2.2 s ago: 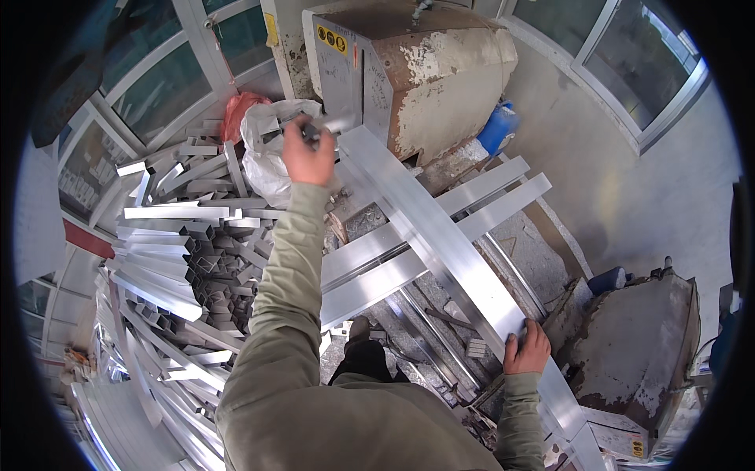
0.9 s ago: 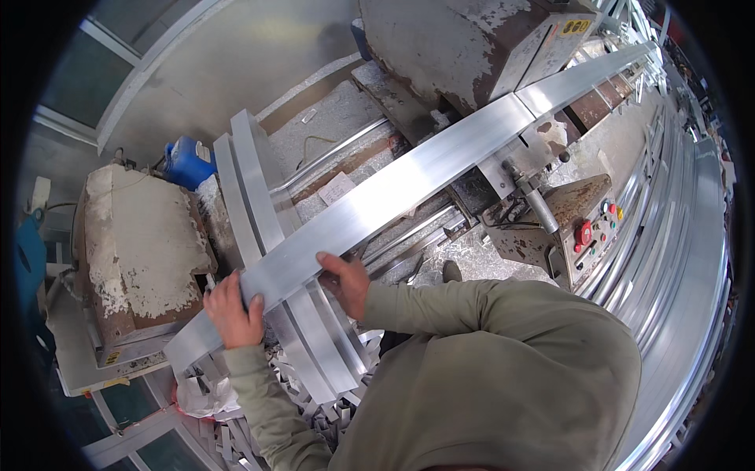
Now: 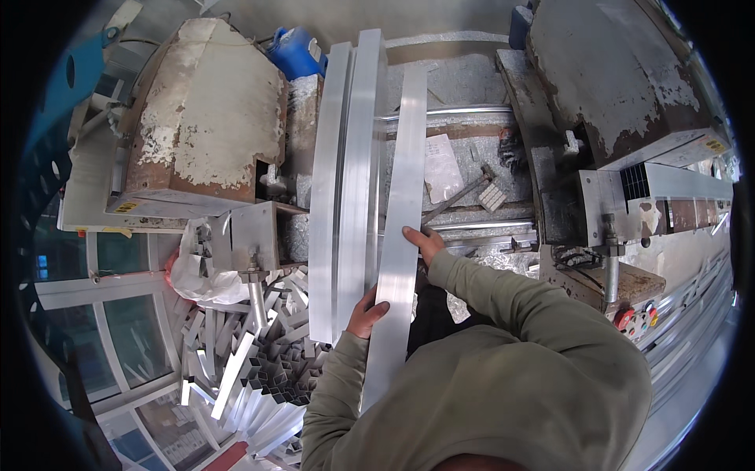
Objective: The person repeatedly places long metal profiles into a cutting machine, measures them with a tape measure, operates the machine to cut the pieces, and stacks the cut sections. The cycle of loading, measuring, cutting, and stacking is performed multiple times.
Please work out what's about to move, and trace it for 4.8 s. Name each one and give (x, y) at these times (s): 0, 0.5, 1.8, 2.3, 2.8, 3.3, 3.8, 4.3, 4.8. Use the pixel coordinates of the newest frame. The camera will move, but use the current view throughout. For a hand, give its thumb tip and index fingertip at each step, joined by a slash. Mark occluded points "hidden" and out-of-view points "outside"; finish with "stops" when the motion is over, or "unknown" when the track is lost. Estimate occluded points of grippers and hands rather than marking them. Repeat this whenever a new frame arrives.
cut aluminium profile bundle: (401, 235) (390, 194) (423, 177) (419, 167) (370, 222) stops
long aluminium profile bundle: (690, 184) (690, 184) (696, 185) (696, 192) (633, 188) (571, 180) (517, 171) (455, 191) (418, 182)
left hand: (387, 306)/(388, 284) (388, 347)/(375, 327) (432, 327)/(429, 305) (418, 325)/(415, 304) (416, 316)/(418, 295) (416, 317)/(416, 294) (449, 277)/(445, 250) (386, 230)/(363, 185) (368, 216)/(341, 180)
right hand: (405, 228)/(411, 227) (393, 196)/(407, 193) (675, 182)/(663, 174) (668, 183)/(657, 178) (495, 193)/(489, 192) (359, 210)/(376, 213) (598, 181)/(574, 179) (524, 187)/(504, 189) (491, 183)/(472, 189)

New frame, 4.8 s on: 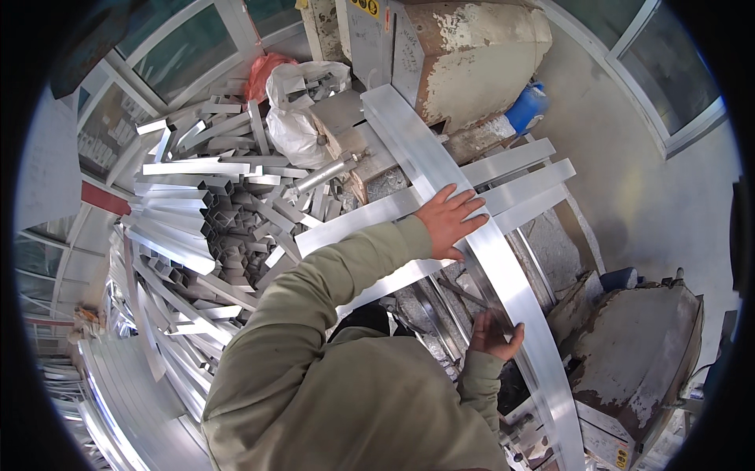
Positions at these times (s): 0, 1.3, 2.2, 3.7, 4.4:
long aluminium profile bundle: (507, 277) (494, 252) (491, 250) (478, 227) (481, 227)
left hand: (462, 249)/(484, 217) (472, 187)/(459, 158) (441, 173)/(405, 162) (417, 156)/(405, 164) (413, 160)/(409, 169)
right hand: (523, 325)/(511, 314) (489, 287)/(519, 248) (487, 288)/(517, 247) (470, 257)/(495, 210) (474, 259)/(497, 213)

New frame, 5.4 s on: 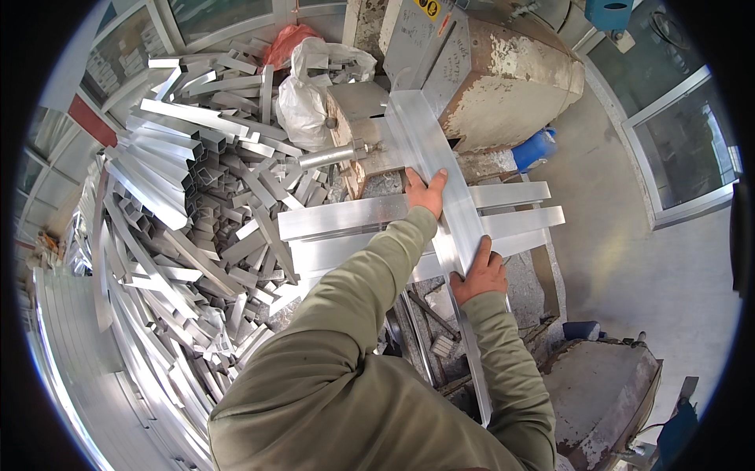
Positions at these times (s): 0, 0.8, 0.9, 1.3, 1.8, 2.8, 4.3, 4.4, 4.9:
long aluminium profile bundle: (470, 241) (463, 241) (466, 243) (464, 249) (462, 249) (487, 397) (483, 387) (482, 385) (492, 353)
short metal spacer block: hidden (471, 1) outside (377, 96) (395, 130) hidden hidden hidden hidden
short metal spacer block: hidden hidden hidden hidden hidden outside (498, 452) stops
left hand: (444, 171)/(406, 169) (469, 7)/outside (455, 4)/outside (386, 105)/(374, 78) (399, 138)/(392, 107) (474, 210)/(482, 201) (474, 200)/(479, 194) (472, 195)/(476, 187) (475, 189)/(475, 172)
right hand: (457, 276)/(492, 236) (454, 271)/(488, 232) (454, 272)/(488, 233) (456, 271)/(489, 233) (453, 271)/(486, 232) outside (487, 442)/(503, 466) outside outside

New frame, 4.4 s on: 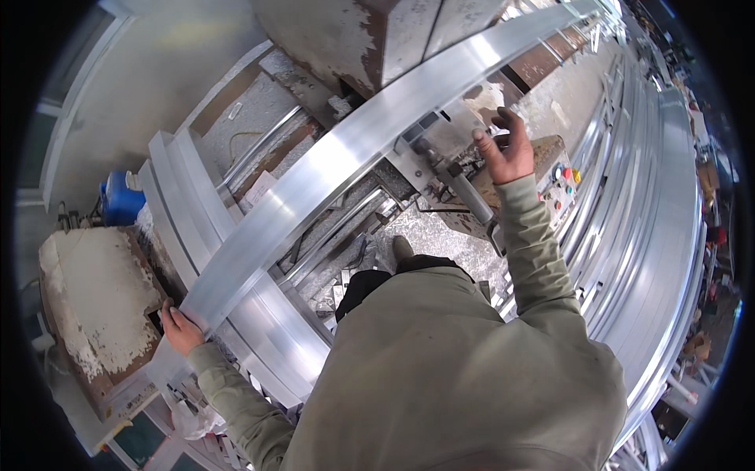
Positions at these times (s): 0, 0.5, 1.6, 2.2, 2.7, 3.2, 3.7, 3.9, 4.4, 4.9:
long aluminium profile bundle: (354, 141) (372, 155) (353, 158) (456, 139) (442, 136) (311, 198) (286, 204) stops
left hand: (170, 311)/(164, 303) (166, 305)/(158, 302) (261, 264)/(217, 240) (246, 259)/(200, 248) (248, 254)/(202, 242) (234, 250)/(208, 242) (235, 242)/(209, 236) stops
right hand: (472, 136)/(501, 111) (529, 244)/(535, 240) (522, 222)/(525, 229) (537, 205)/(537, 202) (545, 191)/(552, 179) (547, 181)/(548, 163) (551, 183)/(551, 163) unknown

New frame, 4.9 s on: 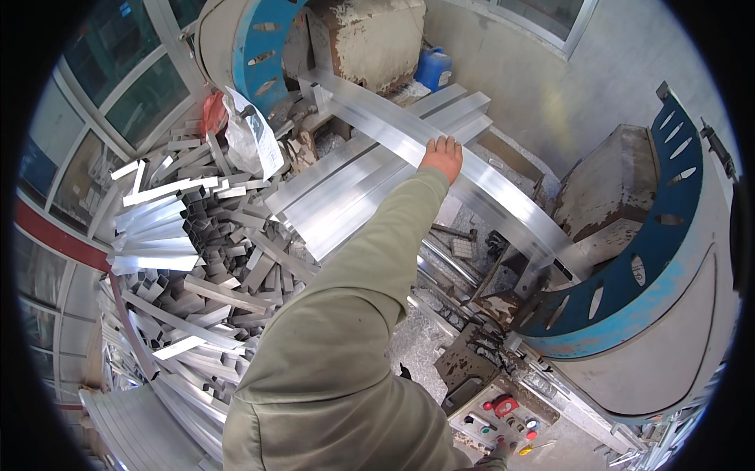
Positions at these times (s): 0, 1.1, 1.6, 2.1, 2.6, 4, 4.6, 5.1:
long aluminium profile bundle: (501, 193) (500, 192) (501, 192) (502, 193) (497, 186) (631, 292) stops
short metal spacer block: (562, 271) (562, 271) (562, 271) (562, 271) (562, 271) (562, 271) (559, 278) (681, 247)

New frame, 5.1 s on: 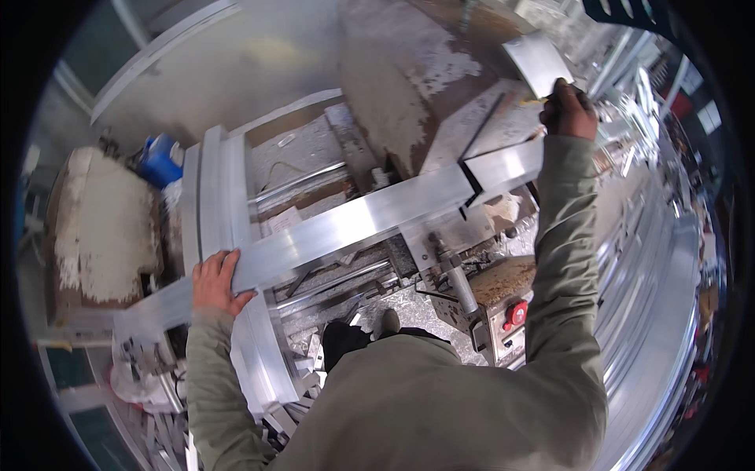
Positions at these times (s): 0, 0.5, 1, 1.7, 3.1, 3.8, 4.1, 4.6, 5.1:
cut aluminium profile bundle: (301, 243) (238, 272) (214, 282) (233, 274) (239, 306) (251, 291) (241, 276) (239, 280) (233, 274)
left hand: (251, 295)/(238, 250) (258, 284)/(240, 244) (140, 339)/(125, 335) (125, 307)/(105, 312) (163, 423)/(133, 384) (261, 385)/(253, 365) (250, 353)/(249, 338) (238, 369)/(232, 359) (274, 376)/(269, 363)
right hand: (563, 89)/(558, 94) (299, 255)/(283, 227) (288, 270)/(271, 238) (288, 275)/(271, 242) (206, 350)/(208, 338) (251, 252)/(248, 255) (239, 240)/(250, 237) (245, 288)/(263, 275) (267, 322)/(276, 308)

